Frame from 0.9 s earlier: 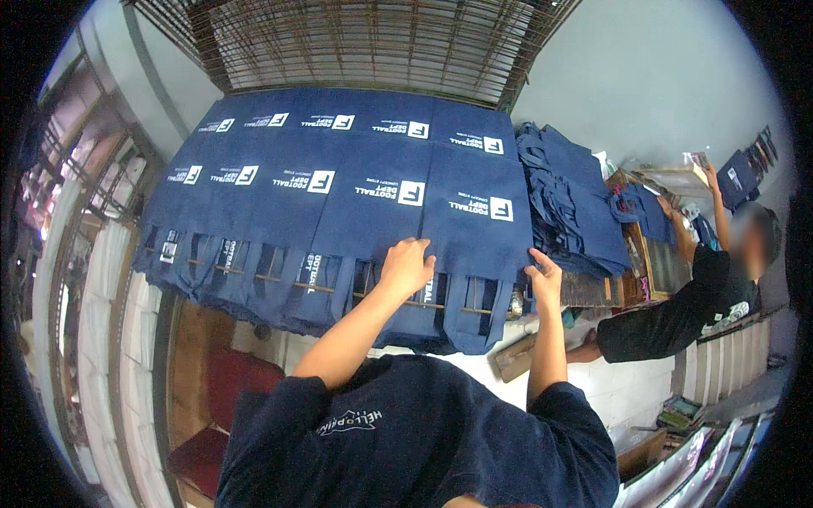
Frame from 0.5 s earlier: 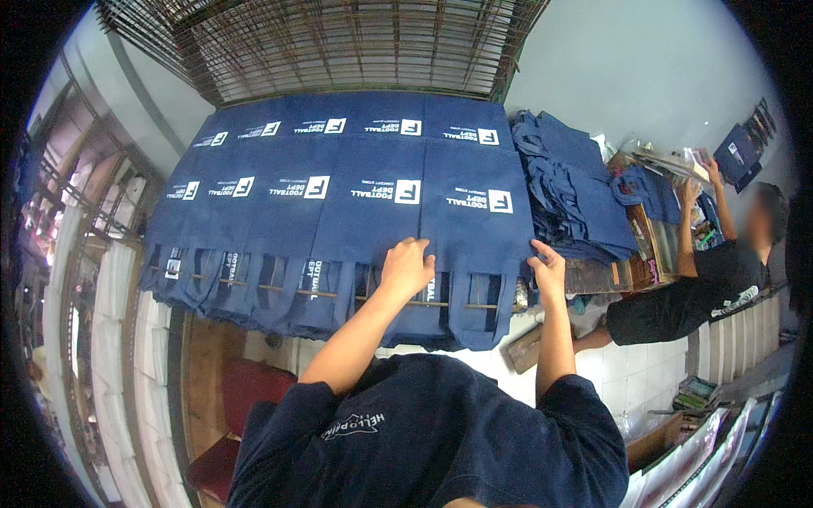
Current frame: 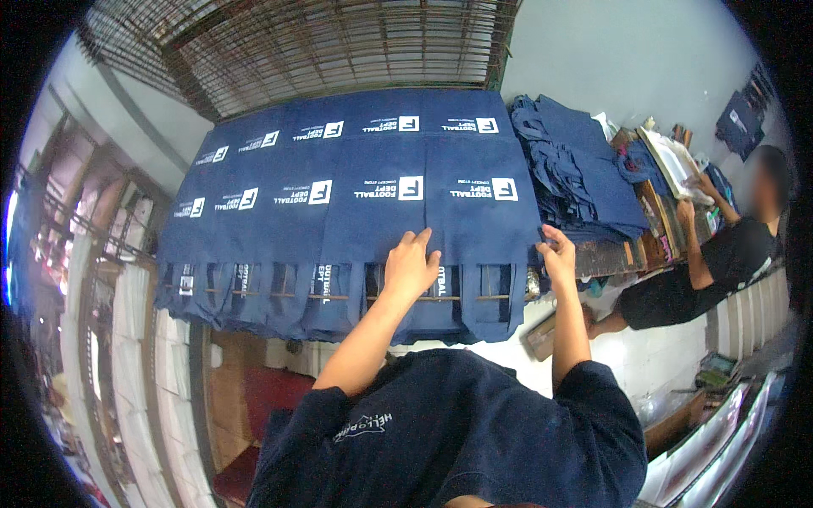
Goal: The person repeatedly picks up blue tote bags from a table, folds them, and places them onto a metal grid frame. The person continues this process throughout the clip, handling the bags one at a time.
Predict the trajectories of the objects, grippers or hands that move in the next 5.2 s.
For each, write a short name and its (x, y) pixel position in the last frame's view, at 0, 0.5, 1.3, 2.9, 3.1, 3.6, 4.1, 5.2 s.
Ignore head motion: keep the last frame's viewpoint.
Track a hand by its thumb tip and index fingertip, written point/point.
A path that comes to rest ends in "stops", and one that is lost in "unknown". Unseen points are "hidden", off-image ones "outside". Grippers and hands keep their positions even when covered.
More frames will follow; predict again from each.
blue tote bag with white logo: (643, 165) hidden hidden (643, 184) (645, 181) (654, 171) (635, 197) (152, 248)
left hand: (436, 254)/(427, 232) (407, 371)/(418, 350) (364, 385)/(364, 385) (352, 416)/(347, 420) (328, 384)/(328, 398) (581, 320)/(582, 295) (622, 161)/(611, 153) (109, 255)/(102, 241)
right hand: (539, 246)/(544, 227) (569, 290)/(570, 290) (548, 334)/(547, 334) (613, 201)/(609, 207) (627, 197)/(624, 201) (649, 172)/(644, 166) (606, 207)/(606, 189) (200, 260)/(213, 225)

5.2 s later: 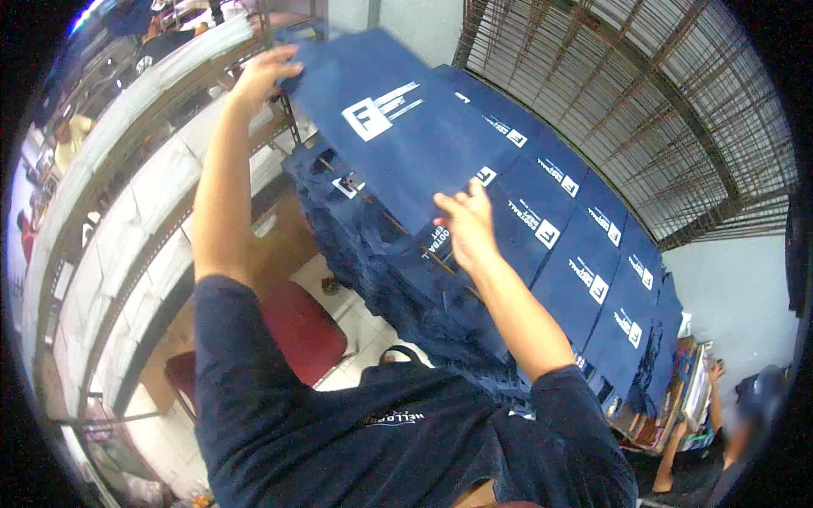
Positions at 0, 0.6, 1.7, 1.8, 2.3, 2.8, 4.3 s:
blue tote bag with white logo: (387, 127) (360, 173) (369, 168) stops
left hand: (297, 70)/(294, 49) (285, 148)/(279, 134) (240, 184)/(223, 187) (237, 241)/(223, 244) (379, 360)/(375, 353) (386, 369)/(385, 360) (398, 375)/(394, 363)
right hand: (437, 196)/(462, 174) (398, 211)/(417, 193) (526, 269)/(529, 257) (590, 306)/(594, 296) (635, 413)/(637, 414) (506, 441)/(509, 439) (622, 404)/(622, 403)

